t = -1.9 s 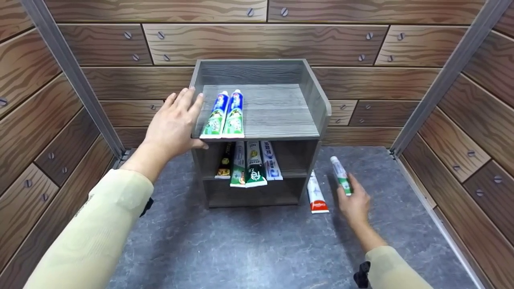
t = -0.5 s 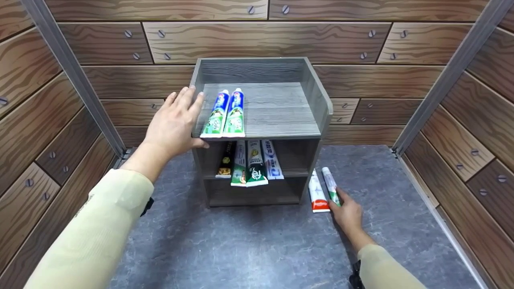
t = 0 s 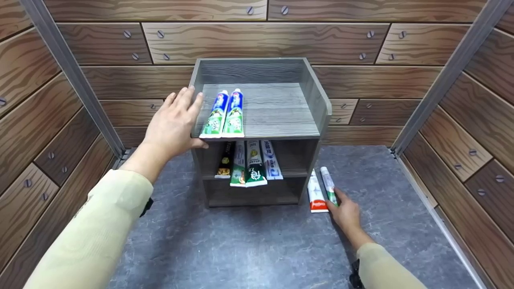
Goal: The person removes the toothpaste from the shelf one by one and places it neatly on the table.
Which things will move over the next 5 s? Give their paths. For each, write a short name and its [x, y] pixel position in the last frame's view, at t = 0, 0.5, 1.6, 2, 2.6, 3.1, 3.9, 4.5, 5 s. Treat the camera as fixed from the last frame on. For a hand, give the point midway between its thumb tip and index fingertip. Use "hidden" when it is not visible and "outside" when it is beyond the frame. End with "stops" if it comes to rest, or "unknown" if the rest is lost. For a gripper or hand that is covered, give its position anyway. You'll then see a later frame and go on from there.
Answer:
right hand: [336, 197] [336, 198] [351, 192] [355, 180] [355, 161] [331, 145] [279, 125] [256, 124] [244, 124]

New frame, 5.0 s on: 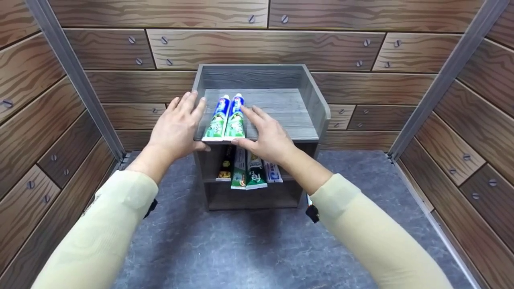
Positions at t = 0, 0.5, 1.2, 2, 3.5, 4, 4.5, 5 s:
blue and green toothpaste tube: [235, 117] [235, 117] [236, 118] [236, 118] [241, 118] [245, 124] [250, 127] [257, 130]

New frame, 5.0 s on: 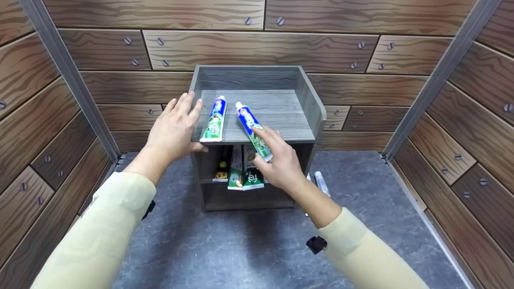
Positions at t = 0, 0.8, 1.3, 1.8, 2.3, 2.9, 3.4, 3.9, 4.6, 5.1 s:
blue and green toothpaste tube: [254, 131] [283, 122] [306, 112] [343, 103] [363, 109] [359, 132] [353, 157] [349, 172] [343, 187] [338, 192]
right hand: [263, 146] [290, 141] [313, 134] [347, 125] [369, 127] [367, 146] [360, 167] [356, 181] [350, 194] [346, 199]

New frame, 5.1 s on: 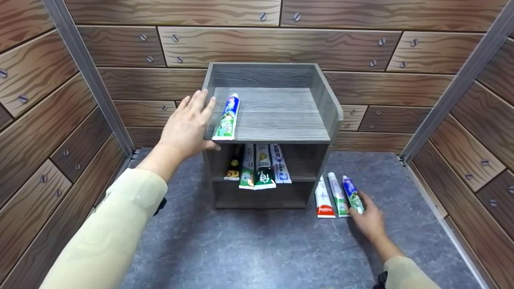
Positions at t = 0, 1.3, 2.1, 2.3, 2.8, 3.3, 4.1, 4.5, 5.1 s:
right hand: [360, 202] [354, 203] [351, 203] [353, 203] [356, 192] [347, 183] [303, 156] [280, 142] [245, 130]

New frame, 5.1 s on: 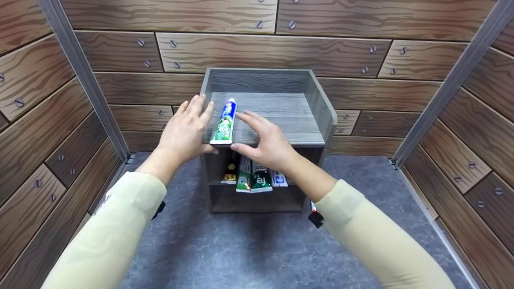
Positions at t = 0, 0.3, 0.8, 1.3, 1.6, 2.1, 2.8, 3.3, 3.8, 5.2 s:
blue and green toothpaste tube: [225, 121] [225, 121] [225, 121] [224, 122] [224, 122] [229, 124] [231, 121] [233, 120] [245, 120] [311, 157]
right hand: [243, 134] [235, 135] [230, 132] [228, 130] [228, 133] [229, 136] [237, 135] [242, 131] [254, 130] [318, 171]

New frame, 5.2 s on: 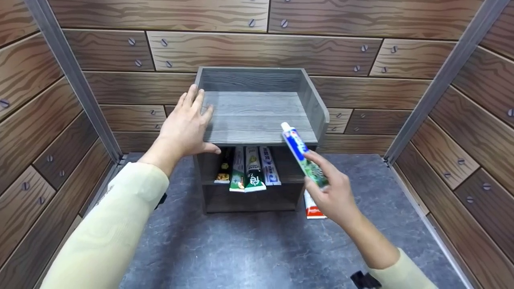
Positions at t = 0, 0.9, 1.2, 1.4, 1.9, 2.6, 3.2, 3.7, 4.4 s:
blue and green toothpaste tube: [304, 156] [342, 174] [356, 172] [358, 172] [354, 177] [351, 190] [344, 194] stops
right hand: [311, 169] [351, 189] [363, 186] [364, 184] [359, 186] [359, 196] [352, 199] [349, 199] [355, 195]

